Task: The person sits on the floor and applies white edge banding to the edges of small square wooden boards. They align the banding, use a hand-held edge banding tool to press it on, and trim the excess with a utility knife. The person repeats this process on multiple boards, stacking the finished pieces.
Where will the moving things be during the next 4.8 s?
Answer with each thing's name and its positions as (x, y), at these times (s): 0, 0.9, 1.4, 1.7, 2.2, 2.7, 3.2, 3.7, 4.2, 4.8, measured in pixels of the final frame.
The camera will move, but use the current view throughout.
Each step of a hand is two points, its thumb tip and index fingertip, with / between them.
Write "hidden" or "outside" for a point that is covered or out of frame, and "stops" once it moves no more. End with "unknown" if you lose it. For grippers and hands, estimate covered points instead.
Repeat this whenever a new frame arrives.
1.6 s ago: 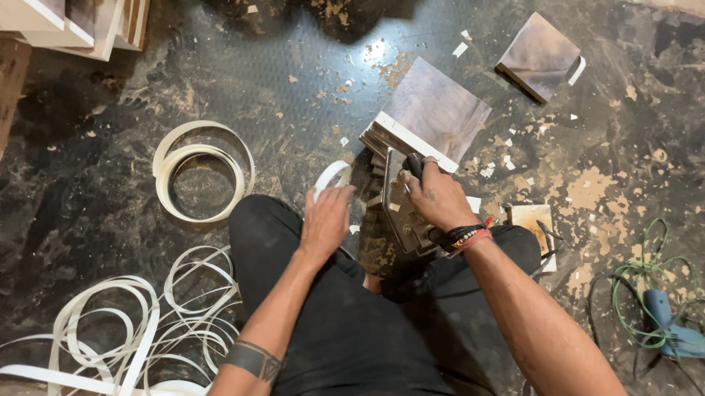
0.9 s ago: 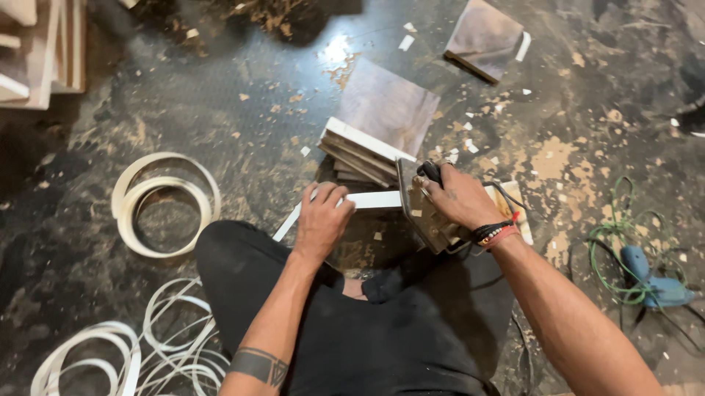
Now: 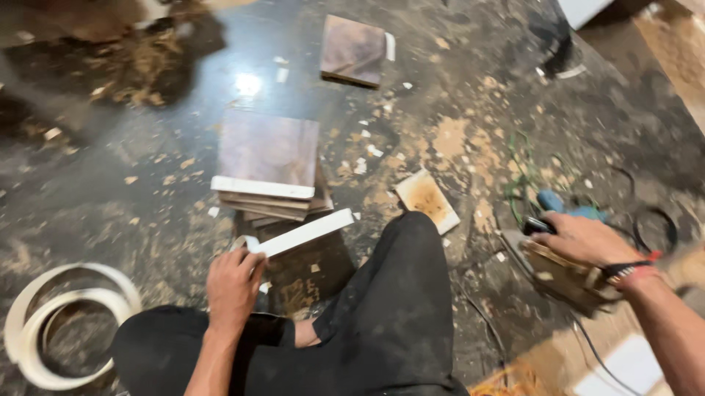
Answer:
metal clothes iron with black handle: (556, 267) (425, 196) (435, 192) stops
square brown laminated board with white strip: (306, 262) (297, 263) (312, 257) (315, 263) (323, 264) (321, 261) (332, 261) (329, 278) (337, 266) (334, 263)
white edge banding strip: (270, 246) (257, 250) (273, 247) (277, 251) (271, 250) (290, 246) (263, 246) (256, 249) (262, 246) (262, 249)
left hand: (264, 263)/(259, 258) (247, 268)/(244, 263) (267, 267)/(266, 260) (276, 268)/(275, 260) (285, 269)/(284, 260) (296, 257)/(287, 254) (313, 227)/(304, 237) (292, 241)/(287, 238) (326, 233)/(311, 225) (314, 270)/(302, 234)
right hand: (535, 237)/(540, 227) (439, 213)/(452, 202) (486, 235)/(490, 230) (328, 193)/(335, 192) (289, 247)/(285, 233) (357, 240)/(342, 211) (346, 253)/(336, 224) (299, 245)/(313, 247) (345, 211)/(360, 225) (365, 200)/(356, 223)

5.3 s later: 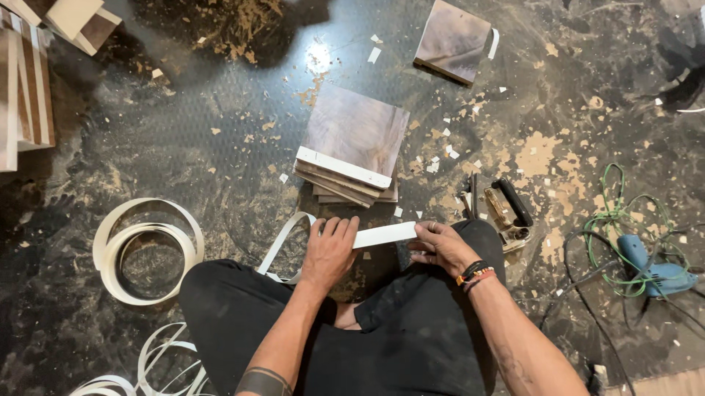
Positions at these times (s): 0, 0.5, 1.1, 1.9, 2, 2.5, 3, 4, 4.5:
white edge banding strip: (310, 218) (311, 217) (313, 214) (315, 216) (315, 215) (315, 216) (314, 218) (303, 234) (298, 245)
left hand: (356, 252)/(355, 217) (357, 250)/(356, 215) (359, 247)/(357, 214) (362, 247)/(359, 217) (360, 248)/(358, 218) (360, 249)/(361, 211) (358, 254)/(357, 222) (337, 266)/(336, 271) (330, 272)/(327, 266)
right hand: (417, 227)/(413, 230) (417, 223)/(416, 225) (422, 220)/(422, 224) (432, 213)/(432, 214) (422, 215)/(422, 217) (421, 219)/(419, 221) (374, 211)/(382, 211) (399, 250)/(399, 227) (405, 249)/(405, 226)

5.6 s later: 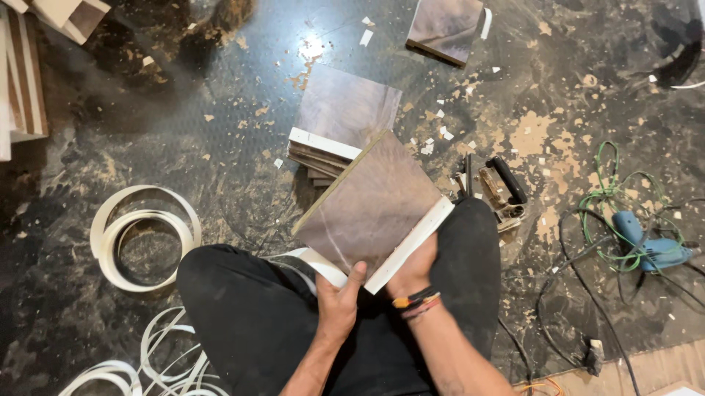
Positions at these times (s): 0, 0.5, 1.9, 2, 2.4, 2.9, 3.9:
square brown laminated board with white strip: (374, 211) (381, 222) (321, 139) (274, 92) (203, 49) stops
square brown laminated board with white strip: (345, 110) (345, 110) (345, 110) (345, 110) (345, 110) (345, 110) (363, 204)
white edge banding strip: (314, 261) (303, 263) (317, 217) (315, 217) (299, 238) (293, 209) (231, 212)
left hand: (361, 266)/(353, 268) (369, 277)/(367, 277) (317, 251)/(330, 254) (317, 247)/(329, 246) (300, 246)/(306, 231) (323, 264)/(316, 239) (279, 246)/(278, 239)
right hand: (432, 219)/(408, 200) (491, 184)/(451, 171) (374, 148)/(371, 140) (329, 159)/(316, 167) (353, 276)/(344, 267) (361, 263)/(354, 258) (419, 214)/(408, 195)

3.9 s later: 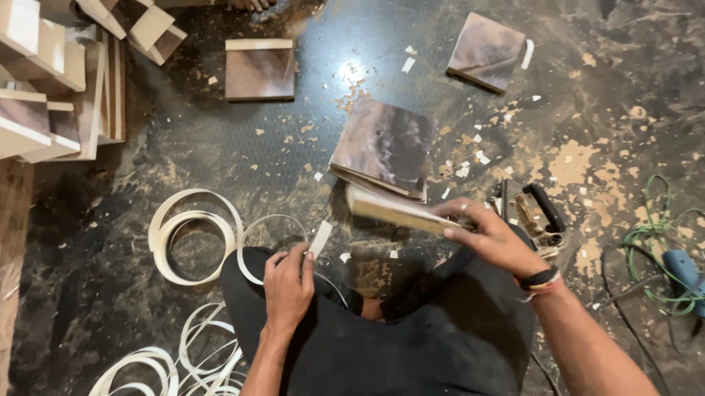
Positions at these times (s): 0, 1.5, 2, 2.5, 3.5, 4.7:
metal clothes iron with black handle: (534, 218) (534, 218) (534, 218) (534, 218) (530, 223) (428, 215)
square brown laminated board with white strip: (403, 212) (388, 248) (394, 250) (410, 247) (410, 248) (400, 255)
white edge banding strip: (270, 218) (369, 226) (370, 233) (338, 241) (331, 243) (327, 242)
left hand: (311, 253)/(310, 247) (364, 235)/(366, 219) (368, 243)/(367, 224) (402, 237)/(405, 226) (392, 241)/(399, 231) (394, 239)/(393, 231)
right hand: (448, 234)/(438, 215) (434, 232)/(435, 217) (438, 227)/(435, 209) (440, 230)/(436, 214) (534, 204)/(544, 194) (427, 188)/(440, 178)

